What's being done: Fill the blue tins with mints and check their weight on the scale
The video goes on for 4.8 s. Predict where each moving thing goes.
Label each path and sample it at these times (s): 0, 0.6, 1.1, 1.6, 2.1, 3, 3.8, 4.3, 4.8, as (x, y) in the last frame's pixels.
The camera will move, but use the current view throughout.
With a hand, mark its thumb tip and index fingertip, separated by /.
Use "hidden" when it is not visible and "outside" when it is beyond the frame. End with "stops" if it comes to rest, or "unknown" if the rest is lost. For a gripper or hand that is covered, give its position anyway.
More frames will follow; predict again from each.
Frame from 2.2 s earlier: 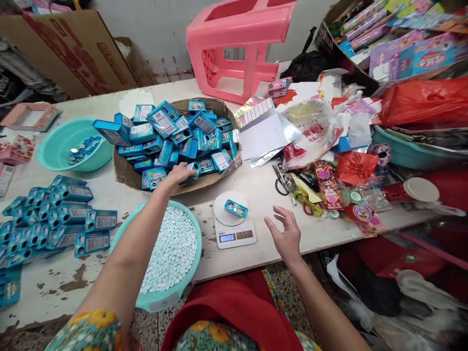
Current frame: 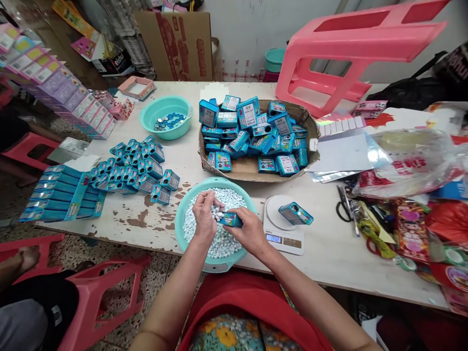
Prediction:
blue mint tin: (231, 219) (231, 219) (230, 220) (253, 216) (246, 220) (234, 220) (232, 221) (229, 223) (234, 223)
left hand: (213, 192)/(213, 197) (214, 193)/(216, 196) (216, 194)/(222, 195) (228, 199)/(227, 195) (224, 208)/(221, 211) (208, 191)/(213, 204) (218, 192)/(219, 199) (222, 191)/(220, 197) (232, 193)/(226, 198)
right hand: (225, 227)/(226, 213) (226, 227)/(227, 213) (226, 226)/(227, 211) (252, 223)/(256, 209) (245, 228)/(248, 215) (229, 227)/(230, 215) (230, 228)/(232, 215) (230, 226)/(231, 215) (236, 231)/(238, 218)

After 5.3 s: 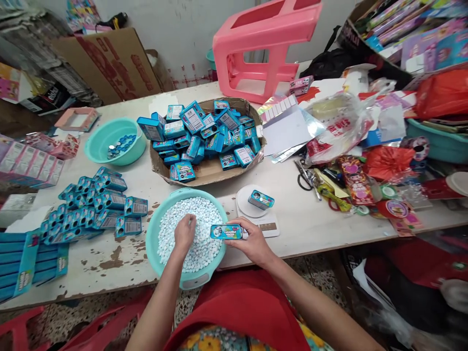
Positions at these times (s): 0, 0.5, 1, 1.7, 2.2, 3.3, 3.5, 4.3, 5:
blue mint tin: (261, 200) (260, 192) (155, 220) (105, 255) (113, 249) stops
blue mint tin: (228, 232) (278, 230) (257, 206) (255, 205) (255, 205) (251, 202) (251, 201) (210, 228) (235, 219)
left hand: (196, 218)/(196, 220) (262, 197)/(260, 188) (150, 223)/(140, 215) (113, 215)/(100, 213) unknown
right hand: (225, 241)/(227, 225) (279, 232)/(281, 220) (248, 210)/(256, 198) (277, 225)/(282, 218) (299, 245)/(305, 240) (243, 208)/(248, 193) (245, 207)/(249, 196) (202, 235)/(199, 221) (230, 222)/(233, 210)

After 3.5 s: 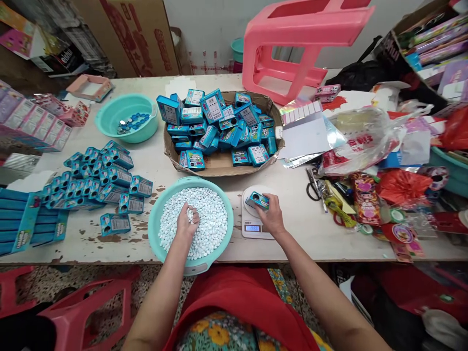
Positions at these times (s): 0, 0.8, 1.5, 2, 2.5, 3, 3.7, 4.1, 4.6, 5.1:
blue mint tin: (258, 201) (216, 220) (242, 216) (263, 201) stops
blue mint tin: (195, 159) (195, 159) (195, 159) (197, 160) (211, 191) (215, 250) (213, 221) (204, 221) stops
left hand: (190, 202)/(191, 208) (186, 192)/(195, 206) (197, 196)/(196, 203) (205, 161)/(189, 146) (208, 189)/(199, 181) (185, 214)/(177, 209) (184, 203)/(188, 208) (173, 197)/(174, 199) (176, 192)/(178, 194) (173, 193)/(181, 200)
right hand: (255, 205)/(260, 196) (210, 226)/(210, 212) (241, 218)/(245, 206) (267, 204)/(279, 191) (248, 218)/(253, 204) (215, 261)/(217, 240) (207, 230)/(211, 216) (196, 228)/(196, 216) (199, 227)/(199, 214) (198, 225)/(200, 212)

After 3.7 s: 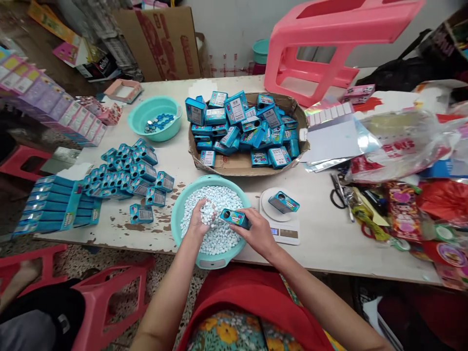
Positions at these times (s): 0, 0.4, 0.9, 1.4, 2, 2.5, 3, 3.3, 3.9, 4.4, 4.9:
blue mint tin: (234, 218) (224, 217) (226, 216) (225, 215) (226, 210) (224, 211) (234, 212) (235, 212) (223, 219) stops
left hand: (208, 198)/(210, 204) (202, 191)/(201, 194) (204, 187)/(205, 189) (202, 188)/(208, 195) (201, 189)/(209, 200) (198, 188)/(206, 199) (223, 205)/(222, 204) (208, 201)/(208, 209) (201, 192)/(204, 195) (202, 189)/(206, 198) (203, 188)/(206, 197)
right hand: (231, 226)/(235, 213) (219, 223)/(220, 212) (222, 222)/(223, 210) (222, 220)/(224, 208) (220, 218)/(222, 206) (224, 216)/(226, 205) (233, 217)/(236, 205) (234, 218)/(237, 207) (220, 224)/(223, 212) (220, 223)/(222, 211) (222, 220)/(223, 210)

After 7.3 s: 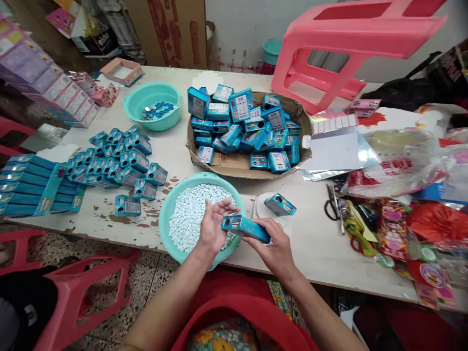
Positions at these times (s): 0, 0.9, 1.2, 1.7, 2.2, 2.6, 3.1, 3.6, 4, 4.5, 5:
blue mint tin: (280, 205) (280, 205) (280, 205) (280, 205) (282, 205) (240, 219) (235, 220) (242, 216) (280, 210) stops
blue mint tin: (245, 228) (242, 212) (200, 183) (171, 169) stops
blue mint tin: (254, 120) (254, 120) (254, 120) (254, 120) (254, 120) (254, 120) (254, 120) (254, 120) (254, 120) (253, 117) (248, 234)
left hand: (209, 200)/(230, 203) (215, 204)/(215, 191) (205, 188)/(199, 174) (173, 172)/(164, 165) (221, 210)/(217, 215) (208, 185)/(211, 203) (221, 186)/(224, 205) (224, 179)/(227, 194) (228, 159)/(225, 155) (257, 125)/(253, 117) (213, 199)/(208, 191)
right hand: (245, 237)/(249, 223) (247, 218)/(250, 206) (238, 217)/(250, 195) (304, 222)/(309, 218) (281, 207)/(288, 202) (238, 226)/(242, 213) (233, 224)/(237, 211) (245, 221)/(250, 209) (285, 211)/(290, 206) (302, 225)/(312, 212) (244, 245)/(246, 220)

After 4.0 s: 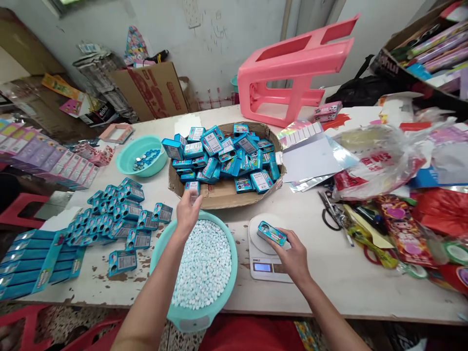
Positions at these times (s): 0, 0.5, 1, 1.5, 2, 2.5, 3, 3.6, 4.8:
blue mint tin: (227, 150) (224, 149) (233, 275) (228, 283) (208, 267) (202, 263) (207, 255) (202, 261) (214, 259)
left hand: (202, 198)/(200, 193) (225, 158)/(220, 152) (197, 240)/(194, 231) (207, 245)/(204, 250) (176, 247)/(178, 249) (172, 241)/(176, 250) (172, 238)/(177, 247) (171, 238)/(178, 245) (194, 243)/(192, 245)
right hand: (270, 239)/(276, 231) (286, 254)/(291, 238) (223, 295)/(224, 262) (220, 289)/(227, 274) (200, 278)/(200, 264) (195, 272)/(196, 257) (196, 267)/(197, 254) (196, 269)/(194, 257) (205, 271)/(209, 256)

